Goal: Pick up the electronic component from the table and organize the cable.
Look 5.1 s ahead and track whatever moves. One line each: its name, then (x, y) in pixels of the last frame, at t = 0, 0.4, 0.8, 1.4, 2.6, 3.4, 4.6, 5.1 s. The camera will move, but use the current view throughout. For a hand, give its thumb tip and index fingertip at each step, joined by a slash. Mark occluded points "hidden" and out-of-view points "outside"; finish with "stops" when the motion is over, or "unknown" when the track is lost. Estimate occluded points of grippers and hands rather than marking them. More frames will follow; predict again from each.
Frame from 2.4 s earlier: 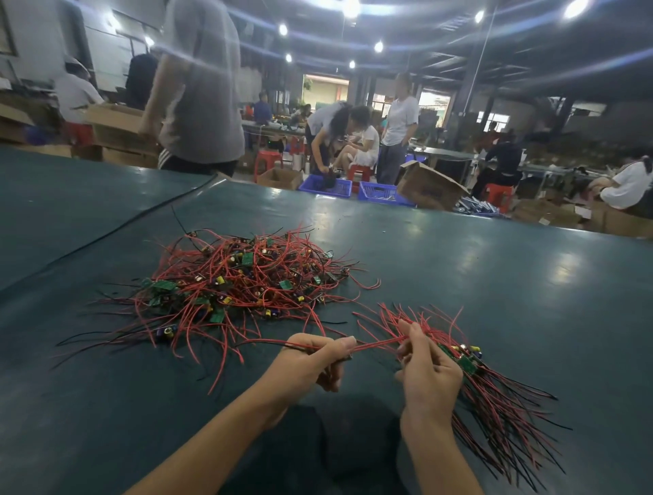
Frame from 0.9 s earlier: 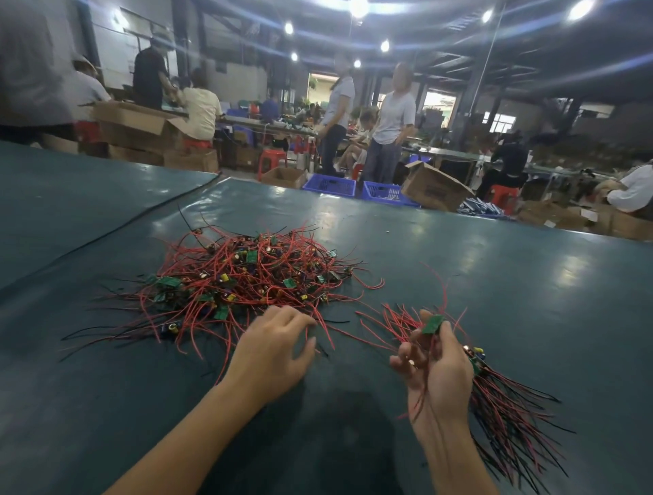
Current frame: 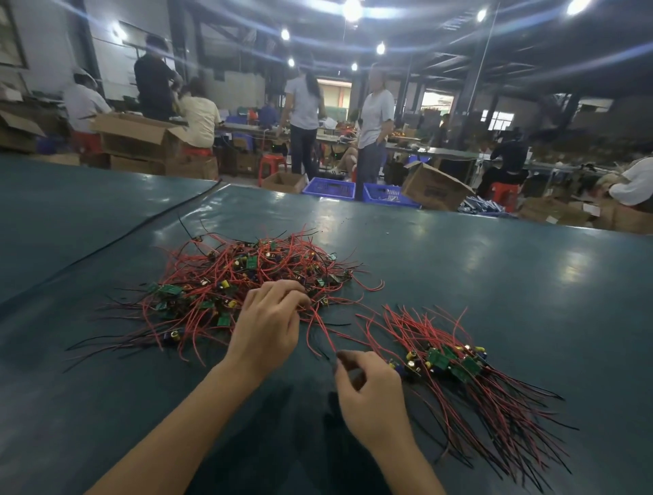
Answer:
small green circuit board with red and black wires: (290, 292) (290, 294) (306, 302) (353, 352) (328, 353) (315, 341) (312, 345) (273, 331)
left hand: (289, 310)/(303, 302) (293, 296)/(283, 284) (300, 316)/(298, 297) (336, 363)/(347, 341) (305, 334)/(300, 357) (322, 346)/(324, 367) (320, 346)/(304, 368) (264, 317)/(279, 321)
right hand: (334, 358)/(334, 349) (342, 360)/(337, 356) (342, 355)/(338, 353) (351, 340)/(342, 355) (339, 347)/(327, 353) (322, 340)/(312, 334) (371, 333)/(355, 334) (382, 324)/(340, 330)

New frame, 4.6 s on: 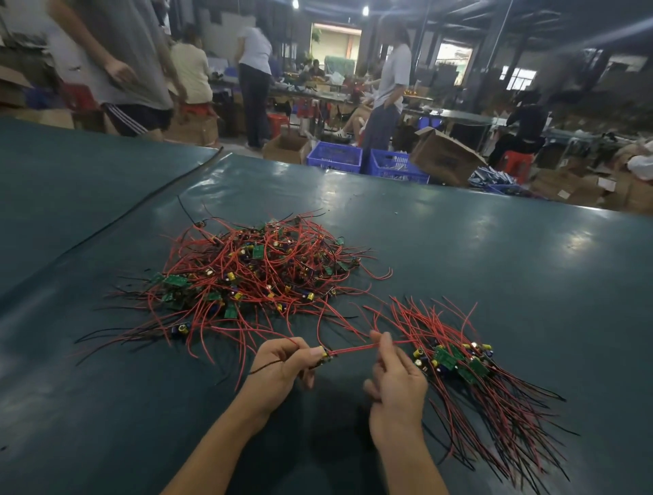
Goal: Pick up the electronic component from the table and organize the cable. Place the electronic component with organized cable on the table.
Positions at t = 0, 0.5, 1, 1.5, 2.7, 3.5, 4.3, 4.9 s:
small green circuit board with red and black wires: (323, 355) (283, 337) (320, 370) (347, 352) (334, 345) (340, 351) (358, 345) hidden
left hand: (331, 353)/(315, 376) (273, 317)/(288, 320) (338, 376)/(324, 317) (346, 358)/(336, 356) (336, 345)/(336, 366) (338, 350)/(333, 378) (333, 349)/(335, 368) (243, 300)/(242, 276)
right hand: (381, 335)/(365, 337) (399, 345)/(351, 338) (315, 354)/(307, 358) (360, 338)/(340, 348) (357, 339)/(346, 340) (395, 331)/(378, 328) (373, 337)/(353, 379) (392, 331)/(390, 325)

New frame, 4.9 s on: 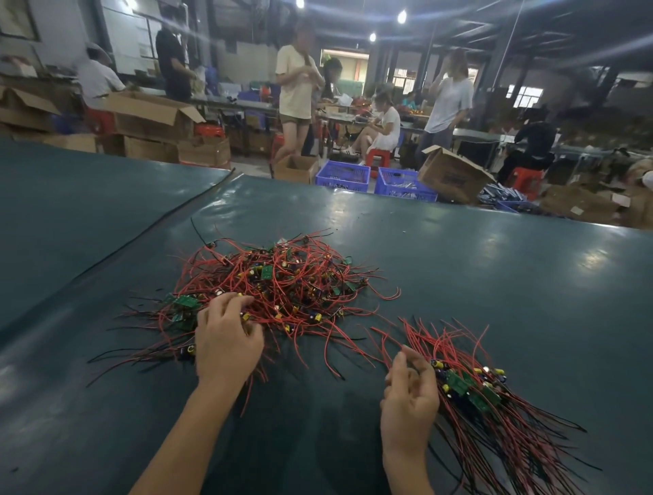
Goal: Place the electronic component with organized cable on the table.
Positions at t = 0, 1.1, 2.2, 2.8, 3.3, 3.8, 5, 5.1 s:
small green circuit board with red and black wires: (246, 317) (331, 363) (350, 361) (340, 366) (333, 366) (344, 375) (333, 373) (334, 376)
left hand: (251, 322)/(251, 298) (330, 387)/(353, 376) (345, 368)/(348, 364) (329, 367)/(330, 369) (326, 358)/(328, 374) (342, 367)/(339, 396) (343, 370)/(335, 410) (342, 372)/(332, 415)
right hand: (400, 355)/(398, 349) (340, 384)/(332, 357) (364, 365)/(358, 358) (352, 370)/(368, 370) (346, 365)/(341, 361) (349, 366)/(342, 367) (358, 359)/(343, 362) (398, 356)/(382, 356)

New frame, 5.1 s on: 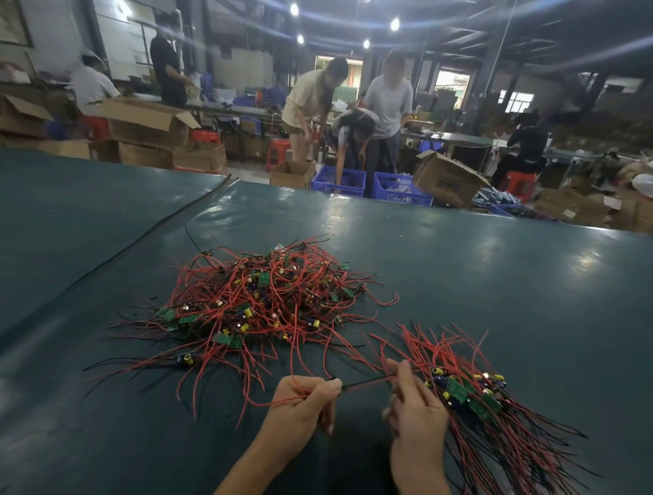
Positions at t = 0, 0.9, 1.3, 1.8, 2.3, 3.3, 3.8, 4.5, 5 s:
small green circuit board with red and black wires: (334, 385) (343, 400) (340, 393) (349, 376) (345, 382) (343, 381) (340, 380) (373, 380) hidden
left hand: (342, 380)/(333, 425) (344, 373)/(362, 413) (331, 357)/(351, 410) (358, 380)/(354, 400) (349, 372)/(347, 408) (342, 373)/(343, 404) (341, 368)/(336, 408) (306, 353)/(332, 397) (265, 352)/(260, 341)
right hand: (398, 363)/(381, 363) (341, 375)/(318, 403) (337, 382)/(323, 391) (355, 371)/(347, 377) (351, 373)/(342, 375) (347, 370)/(331, 374) (412, 359)/(394, 360) (381, 365)/(360, 405) (479, 381)/(436, 355)

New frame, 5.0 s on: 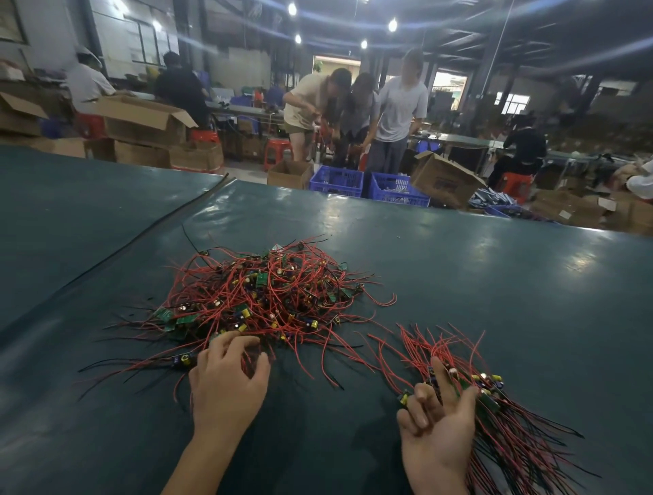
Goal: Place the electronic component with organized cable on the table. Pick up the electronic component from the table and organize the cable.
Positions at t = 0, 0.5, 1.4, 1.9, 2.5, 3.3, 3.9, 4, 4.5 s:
small green circuit board with red and black wires: hidden hidden (228, 350) (234, 353) (310, 363) (352, 386) (361, 384) (347, 380) (339, 379)
small green circuit board with red and black wires: hidden hidden hidden hidden hidden (312, 354) (326, 370) stops
small green circuit board with red and black wires: (219, 340) (217, 341) hidden hidden (221, 371) stops
left hand: (263, 353)/(257, 342) (265, 363)/(253, 352) (236, 351)/(227, 331) (243, 351)/(232, 350) (316, 361)/(309, 357) (335, 379)/(315, 378) (359, 415)/(368, 385) (351, 395)/(359, 367) (332, 382)/(337, 380)
right hand: (477, 382)/(435, 356) (478, 389)/(435, 362) (446, 374)/(410, 366) (445, 374)/(409, 367) (388, 361)/(360, 373) (354, 387)/(351, 370) (361, 387)/(366, 352) (352, 386)/(371, 344) (350, 376)/(351, 355)

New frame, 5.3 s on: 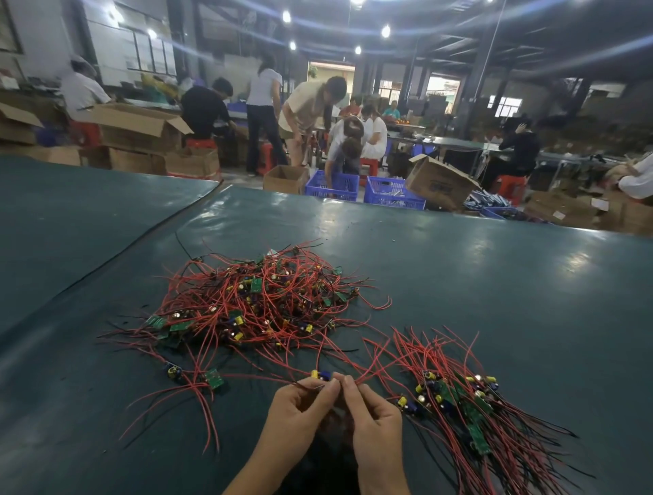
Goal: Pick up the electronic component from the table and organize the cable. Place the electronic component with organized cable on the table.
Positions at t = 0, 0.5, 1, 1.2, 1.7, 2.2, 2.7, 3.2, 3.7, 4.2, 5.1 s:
small green circuit board with red and black wires: (338, 390) (343, 394) (337, 391) (342, 393) (330, 405) (334, 395) (352, 388) (338, 409) (411, 370) (430, 377) (430, 377)
small green circuit board with red and black wires: (320, 376) (320, 376) (320, 376) (320, 376) (320, 376) (320, 376) (320, 376) (320, 376) (320, 376) (318, 375) (305, 363)
left hand: (341, 386)/(348, 388) (344, 381)/(349, 409) (339, 381)/(345, 406) (340, 381)/(348, 409) (324, 372)/(333, 416) (267, 345)/(299, 374) (290, 350)/(303, 399) (283, 348)/(301, 387) (292, 354)/(318, 384) (334, 399)/(333, 369) (312, 374)/(306, 347)
right hand: (341, 380)/(326, 377) (421, 367)/(404, 361) (377, 367)/(361, 367) (402, 366)/(385, 362) (343, 375)/(322, 410) (364, 374)/(362, 426) (380, 373)/(359, 408) (347, 377)/(342, 430) (392, 367)/(385, 367) (393, 371)/(387, 363) (347, 383)/(337, 391)

